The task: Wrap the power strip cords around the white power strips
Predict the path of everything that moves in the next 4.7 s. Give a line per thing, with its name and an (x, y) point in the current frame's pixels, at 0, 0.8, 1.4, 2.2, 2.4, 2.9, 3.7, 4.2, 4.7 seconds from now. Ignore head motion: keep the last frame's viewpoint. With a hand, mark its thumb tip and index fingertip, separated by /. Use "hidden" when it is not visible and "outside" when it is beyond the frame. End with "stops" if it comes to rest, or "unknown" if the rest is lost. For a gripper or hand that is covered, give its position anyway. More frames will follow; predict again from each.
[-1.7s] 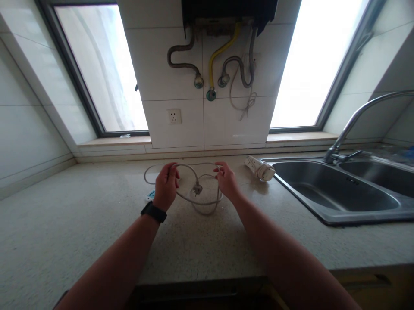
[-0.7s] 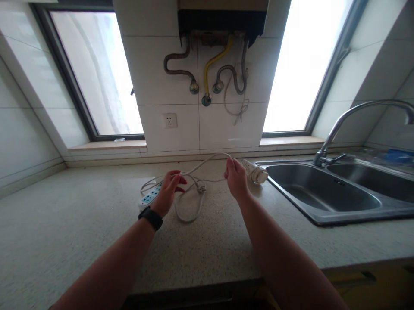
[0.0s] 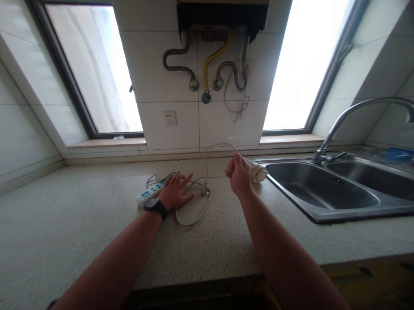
white power strip with cord: (152, 192) (162, 183) (166, 181) (178, 181) (179, 187) (176, 197) (172, 176) (168, 172) (167, 173)
left hand: (193, 195)/(192, 176) (133, 168)/(139, 169) (169, 184)/(160, 175) (181, 186)/(184, 179) (182, 189)/(186, 186) (174, 196)/(189, 197) (173, 172)/(177, 173) (164, 167)/(177, 169) (160, 168)/(169, 162)

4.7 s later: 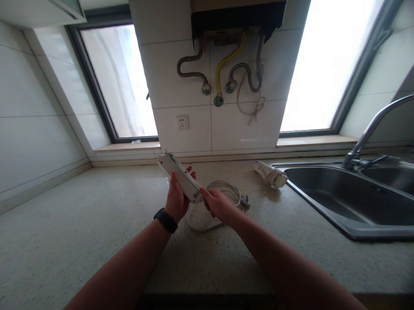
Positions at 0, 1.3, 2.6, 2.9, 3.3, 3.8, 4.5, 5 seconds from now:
white power strip with cord: (181, 177) (199, 195) (188, 182) (195, 189) (208, 203) (209, 199) (195, 183) (195, 186)
left hand: (175, 172)/(183, 166) (202, 201)/(210, 180) (190, 188)/(189, 171) (194, 195)/(199, 181) (207, 208)/(213, 196) (212, 207)/(213, 191) (195, 189)/(193, 178) (192, 191)/(193, 174)
right hand: (201, 189)/(204, 203) (216, 189)/(219, 194) (203, 204)/(207, 204) (206, 201)/(208, 200) (215, 193)/(213, 192) (218, 184)/(219, 191) (211, 201)/(213, 201) (212, 206)/(212, 206)

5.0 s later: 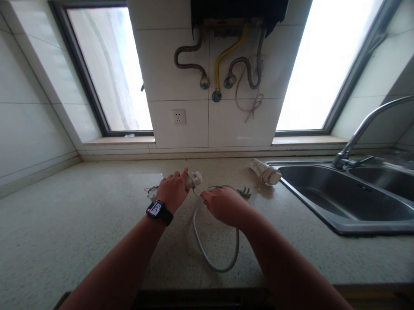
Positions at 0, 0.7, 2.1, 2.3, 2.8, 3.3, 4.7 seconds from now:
white power strip with cord: (190, 182) (210, 205) (184, 174) (189, 179) (199, 195) (215, 212) (188, 177)
left hand: (187, 186)/(189, 169) (206, 208)/(209, 199) (188, 181)/(185, 180) (191, 185)/(187, 185) (202, 199)/(198, 200) (209, 211)/(209, 207) (188, 183)/(184, 178)
right hand: (207, 202)/(207, 202) (214, 184)/(217, 187) (206, 197)/(210, 199) (206, 197)/(211, 200) (209, 197)/(210, 197) (213, 197)/(216, 196) (201, 201)/(204, 203)

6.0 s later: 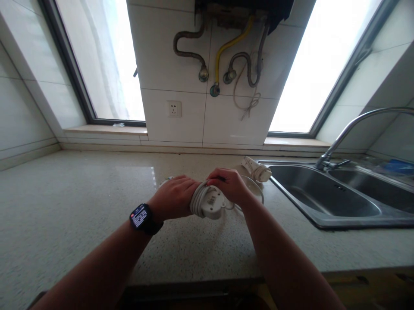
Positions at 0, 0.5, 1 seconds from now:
white power strip with cord: (204, 200) (201, 196) (185, 171)
left hand: (200, 200)/(204, 190) (199, 199)/(202, 170) (191, 178)/(185, 171)
right hand: (207, 181)/(208, 183) (204, 182)/(203, 186) (200, 184)/(202, 193)

